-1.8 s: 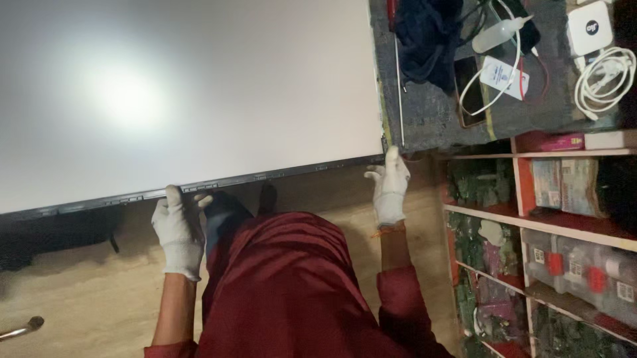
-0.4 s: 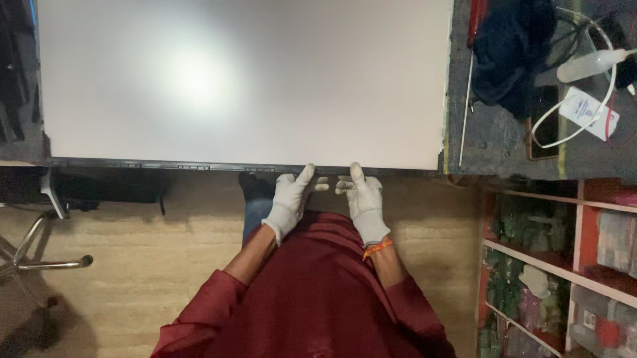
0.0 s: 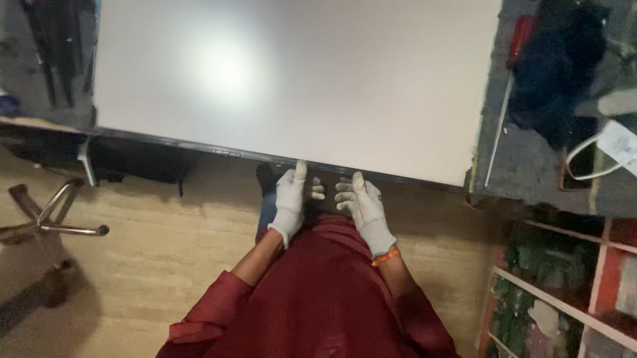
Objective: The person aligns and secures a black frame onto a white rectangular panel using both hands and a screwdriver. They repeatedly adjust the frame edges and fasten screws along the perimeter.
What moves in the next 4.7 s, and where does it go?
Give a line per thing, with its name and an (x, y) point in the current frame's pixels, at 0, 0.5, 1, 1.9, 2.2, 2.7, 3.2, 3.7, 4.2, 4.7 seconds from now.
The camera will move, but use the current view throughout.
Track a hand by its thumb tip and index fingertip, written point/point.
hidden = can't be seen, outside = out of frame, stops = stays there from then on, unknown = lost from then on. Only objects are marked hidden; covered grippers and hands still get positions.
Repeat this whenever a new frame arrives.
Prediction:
left hand: (299, 161)/(312, 173) (216, 137)/(226, 150) (167, 130)/(186, 138) (113, 127)/(139, 126) (95, 115)/(119, 117) (209, 189)/(216, 202) (244, 227)/(247, 239) (240, 215)/(244, 224) (63, 123)/(64, 120) (170, 109)/(172, 104)
right hand: (359, 174)/(345, 180) (293, 172)/(286, 176) (236, 145)/(233, 153) (309, 177)/(301, 177) (478, 208)/(479, 204) (458, 182)/(448, 179) (457, 181)/(449, 177) (390, 105)/(389, 93) (277, 36)/(276, 26) outside

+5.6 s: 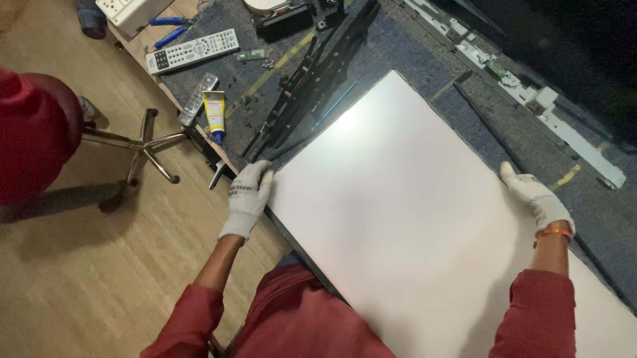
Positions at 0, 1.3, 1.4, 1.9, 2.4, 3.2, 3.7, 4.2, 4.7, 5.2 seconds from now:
long thin black frame strip: (527, 179) (527, 179) (527, 179) (538, 199) (578, 181) (585, 207) (512, 207) (509, 205) (507, 193) (509, 179)
left hand: (273, 173)/(270, 163) (342, 150)/(339, 139) (356, 159)/(355, 147) (479, 154)/(471, 147) (423, 152)/(422, 146) (400, 141)/(410, 147) (363, 58)/(391, 87) (383, 82)/(391, 91) (388, 89)/(395, 90) (368, 63)/(372, 61)
right hand: (501, 166)/(513, 178) (415, 246)/(422, 243) (429, 254)/(437, 251) (535, 209)/(550, 202) (569, 188)/(583, 179) outside (540, 238)/(531, 234) (529, 232)/(520, 226) (467, 176)/(476, 158) (478, 158)/(485, 146)

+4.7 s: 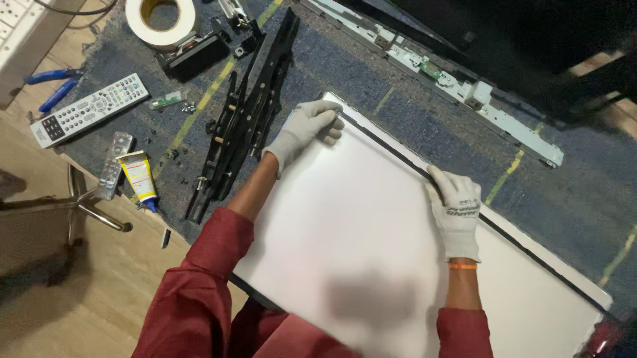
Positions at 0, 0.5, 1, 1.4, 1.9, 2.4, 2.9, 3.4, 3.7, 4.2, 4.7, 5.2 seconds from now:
long thin black frame strip: (468, 203) (466, 187) (454, 188) (456, 186) (454, 186) (457, 186) (460, 188) (446, 183) (443, 183) (451, 178) (460, 184) (455, 182)
left hand: (332, 112)/(340, 108) (305, 85)/(309, 80) (321, 95)/(325, 90) (317, 95)/(321, 88) (312, 90)/(316, 85) (319, 93)/(322, 87) (321, 102)/(322, 92) (312, 96)/(312, 90) (308, 93)/(307, 87) (313, 91)/(311, 81) (310, 91)/(310, 89) (317, 87)/(314, 83)
right hand: (427, 185)/(432, 166) (433, 165)/(438, 152) (425, 172)/(432, 161) (428, 179)/(433, 168) (414, 166)/(418, 157) (413, 163)/(419, 153) (410, 164)/(418, 150) (596, 307)/(624, 313) (596, 301)/(604, 298) (597, 290)/(613, 289) (590, 277)/(603, 278) (595, 282)/(610, 284)

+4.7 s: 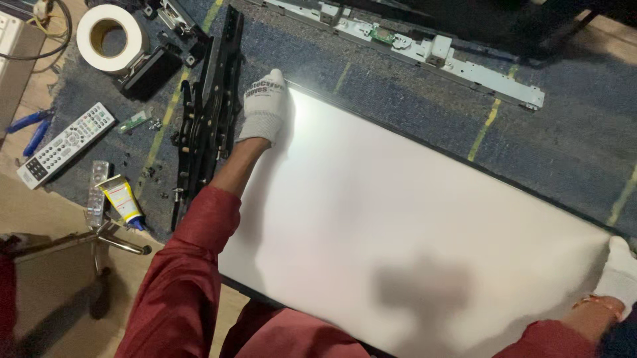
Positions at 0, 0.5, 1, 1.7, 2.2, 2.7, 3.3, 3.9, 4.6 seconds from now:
long thin black frame strip: (443, 153) (437, 152) (432, 147) (437, 151) (432, 147) stops
left hand: (274, 87)/(274, 85) (280, 81)/(277, 78) (279, 76)/(280, 79) (296, 72)/(282, 58) (395, 125)/(384, 126) (387, 136)/(383, 126) (403, 136)/(400, 134) (404, 136)/(399, 137) (411, 141)/(405, 139)
right hand: (608, 228)/(624, 227) (615, 233)/(633, 232) (620, 225)/(623, 223) (557, 185)/(569, 179) (407, 134)/(409, 133) (411, 147)/(413, 134) (410, 140)/(410, 136) (406, 139)/(405, 140) (416, 145)/(414, 143)

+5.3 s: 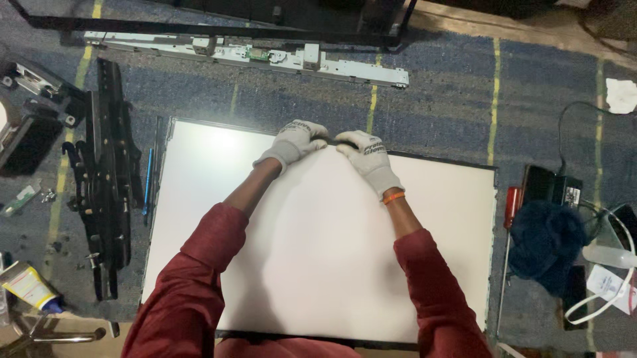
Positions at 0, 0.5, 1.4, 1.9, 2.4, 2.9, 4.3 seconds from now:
left hand: (324, 145)/(326, 137) (323, 142)/(324, 137) (326, 140)/(325, 136) (325, 141)/(323, 139) (370, 147)/(364, 143) (365, 145)/(360, 141) (392, 152)/(384, 150)
right hand: (340, 149)/(339, 140) (334, 147)/(334, 138) (328, 141)/(330, 139) (330, 143)/(332, 141) (386, 149)/(383, 146) (372, 146)/(371, 145) (406, 153)/(403, 152)

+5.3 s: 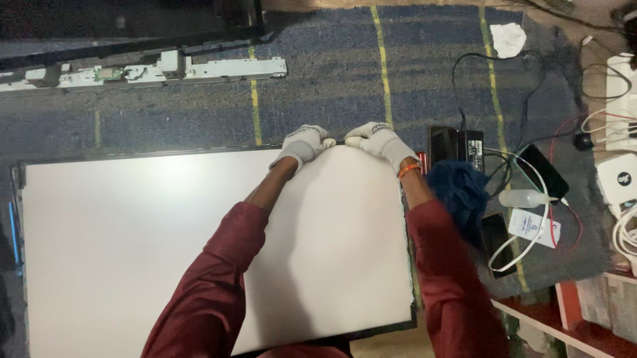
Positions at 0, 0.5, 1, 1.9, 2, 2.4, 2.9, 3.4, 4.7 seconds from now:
long thin black frame strip: (221, 150) (221, 150) (220, 150) (235, 147) (239, 147) (242, 149) (240, 153) (237, 152) (219, 153)
left hand: (336, 143)/(330, 141) (335, 142)/(328, 140) (317, 143)/(309, 140) (118, 158)/(117, 150) (113, 160)/(116, 151) (122, 158)/(124, 157) (136, 164)/(132, 160) (139, 162)/(137, 159) (111, 163)/(112, 160)
right hand: (350, 141)/(349, 137) (372, 142)/(371, 138) (405, 107)/(399, 108) (216, 158)/(214, 142) (203, 159)/(199, 141) (163, 156)/(164, 145) (148, 161)/(156, 157) (147, 161)/(158, 160) (142, 162)/(143, 158)

